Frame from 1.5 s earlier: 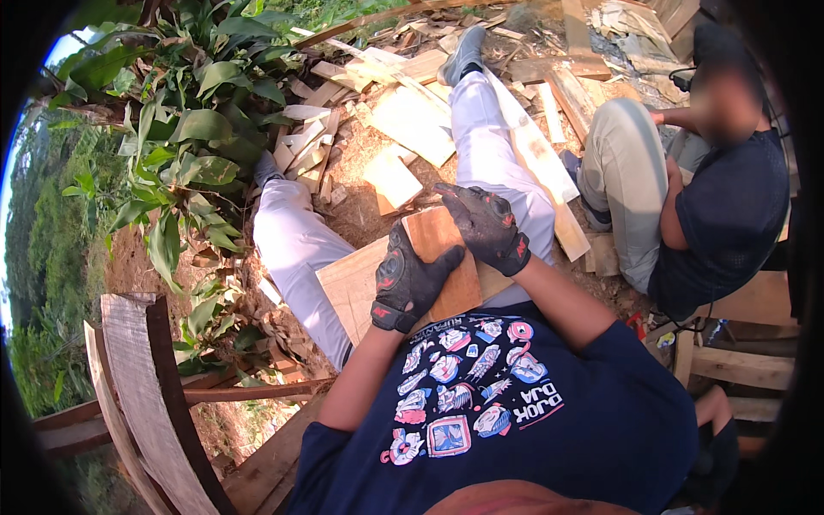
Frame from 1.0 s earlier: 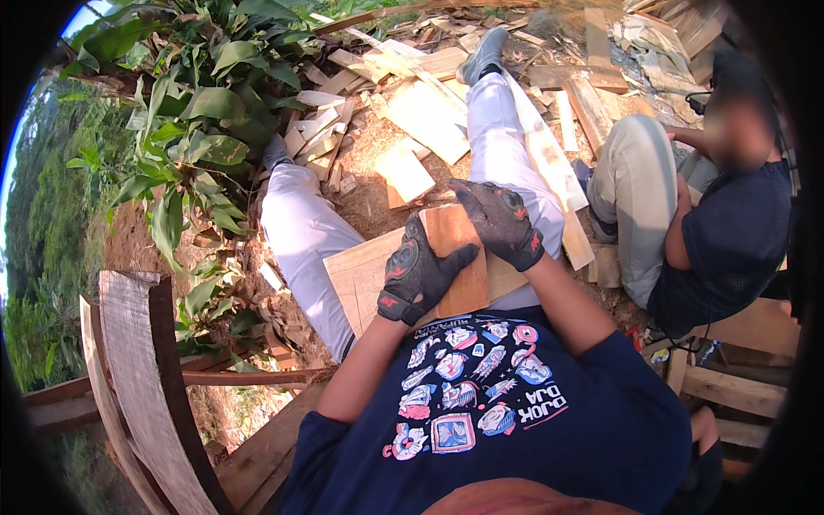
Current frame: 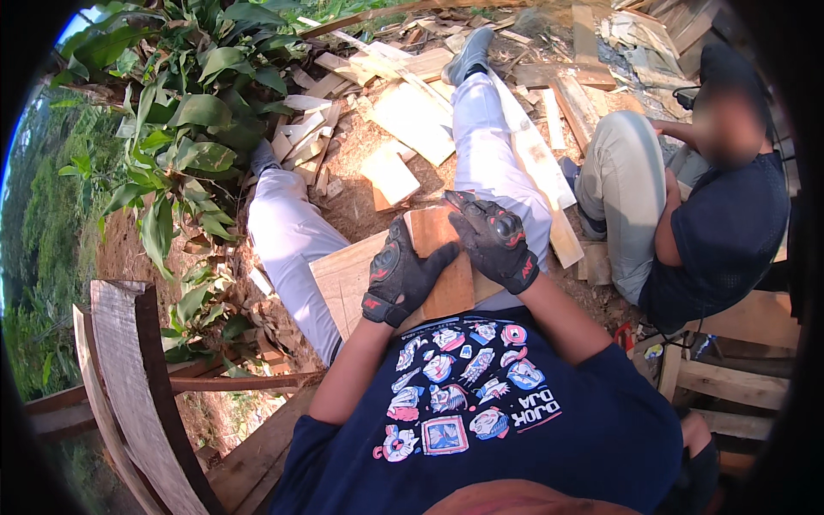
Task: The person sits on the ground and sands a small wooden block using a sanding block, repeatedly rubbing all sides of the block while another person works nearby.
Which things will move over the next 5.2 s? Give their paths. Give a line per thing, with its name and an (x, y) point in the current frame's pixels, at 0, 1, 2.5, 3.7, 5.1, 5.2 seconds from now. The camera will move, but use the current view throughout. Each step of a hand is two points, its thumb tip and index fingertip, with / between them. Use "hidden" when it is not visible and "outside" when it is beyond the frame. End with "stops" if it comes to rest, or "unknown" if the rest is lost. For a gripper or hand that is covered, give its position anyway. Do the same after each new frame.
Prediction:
small reddish-brown wooden block: (440, 255) (384, 250) (415, 253) (416, 252) (345, 272) (346, 274)
red and blue sandpaper block: (451, 203) (460, 210) (456, 242) (450, 239) (331, 232) (333, 236)
left hand: (455, 246)/(416, 225) (382, 249)/(376, 202) (392, 222)/(391, 200) (391, 225)/(389, 202) (311, 249)/(305, 235) (313, 250)/(306, 237)
right hand: (455, 226)/(451, 205) (468, 219)/(465, 192) (455, 217)/(430, 193) (449, 219)/(423, 192) (339, 239)/(309, 194) (339, 243)/(309, 199)

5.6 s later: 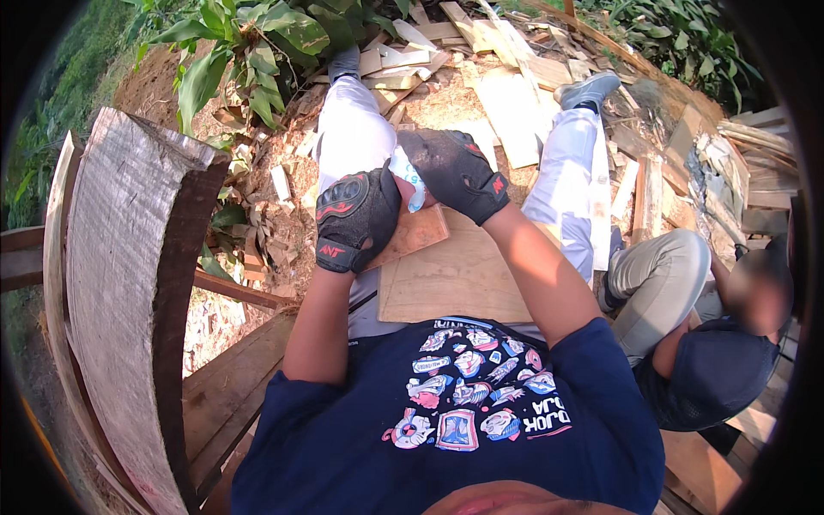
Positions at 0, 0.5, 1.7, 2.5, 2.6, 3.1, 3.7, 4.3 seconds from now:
small reddish-brown wooden block: (409, 227) (437, 197) (476, 224) (493, 228) (493, 227) (503, 246) (491, 259) (495, 260)
red and blue sandpaper block: (408, 178) (467, 213) (518, 195) (532, 228) (532, 220) (540, 215) (536, 244) (536, 235)
left hand: (388, 190)/(383, 181) (430, 136)/(417, 144) (479, 174)/(483, 161) (501, 184)/(507, 175) (506, 188)/(513, 180) (513, 206)/(514, 202) (514, 217)/(514, 215) (503, 214)/(501, 211)
right hand: (405, 187)/(399, 138) (473, 210)/(479, 158) (505, 189)/(517, 153) (545, 206)/(548, 179) (547, 197)/(547, 169) (548, 205)/(543, 173) (533, 230)/(527, 192) (522, 235)/(524, 196)

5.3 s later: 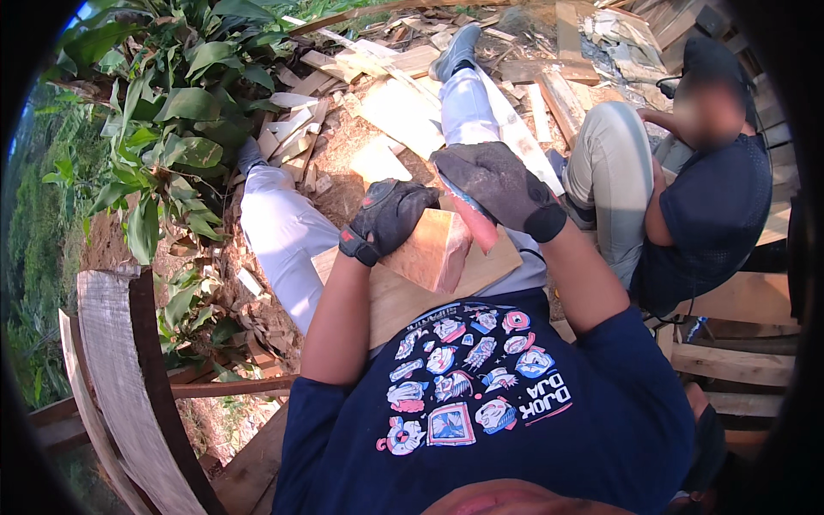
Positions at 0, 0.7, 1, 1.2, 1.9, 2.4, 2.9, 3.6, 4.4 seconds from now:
small reddish-brown wooden block: (430, 250) (428, 218) (421, 215) (441, 222) (446, 233) (438, 218) (427, 214) (393, 224) (430, 200)
red and blue sandpaper block: (471, 212) (497, 226) (453, 217) (451, 176) (472, 187) (472, 208) (465, 211) (472, 200) (463, 173)
left hand: (426, 211)/(429, 204) (408, 187)/(412, 180) (403, 180)/(399, 186) (416, 184)/(407, 194) (429, 183)/(417, 196) (412, 182)/(406, 191) (400, 182)/(398, 183) (422, 195)/(423, 177) (447, 209)/(406, 163)
right hand: (463, 196)/(438, 164) (495, 208)/(491, 172) (451, 196)/(432, 161) (440, 153)/(438, 137) (476, 177)/(458, 140) (472, 176)/(467, 149) (465, 175)/(458, 154) (468, 172)/(463, 133) (467, 155)/(464, 135)

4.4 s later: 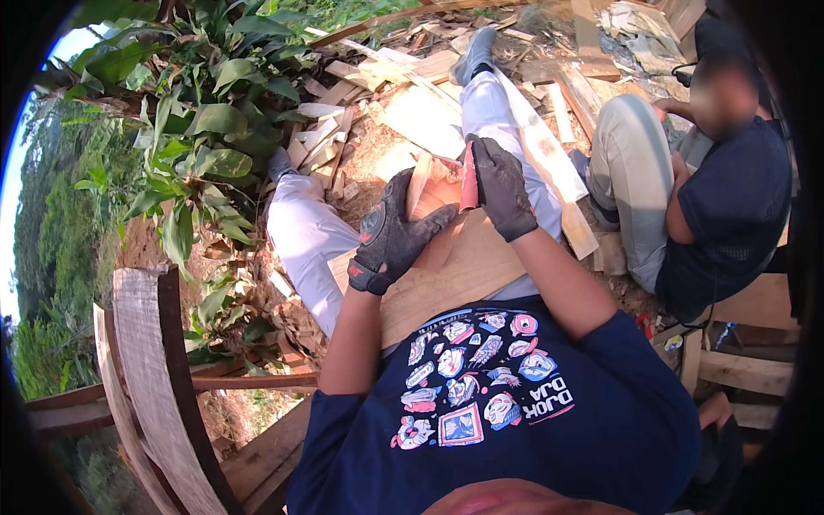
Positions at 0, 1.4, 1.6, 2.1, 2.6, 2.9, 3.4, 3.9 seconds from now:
small reddish-brown wooden block: (435, 206) (447, 220) (448, 220) (454, 218) stops
red and blue sandpaper block: (470, 178) (474, 200) (470, 197) (468, 196) (466, 203) (463, 200) (466, 205) (469, 205)
left hand: (450, 214)/(412, 172) (452, 244)/(429, 215) (452, 245)/(425, 223) (459, 240)/(431, 220) (455, 245)/(436, 217) (458, 245)/(436, 223) (460, 240)/(435, 225) (458, 246)/(434, 217)
right hand: (472, 159)/(467, 140) (491, 221)/(471, 196) (487, 225)/(463, 195) (493, 223)/(473, 190) (483, 226)/(471, 197) (489, 226)/(476, 195) (484, 223)/(474, 195) (485, 231)/(480, 211)

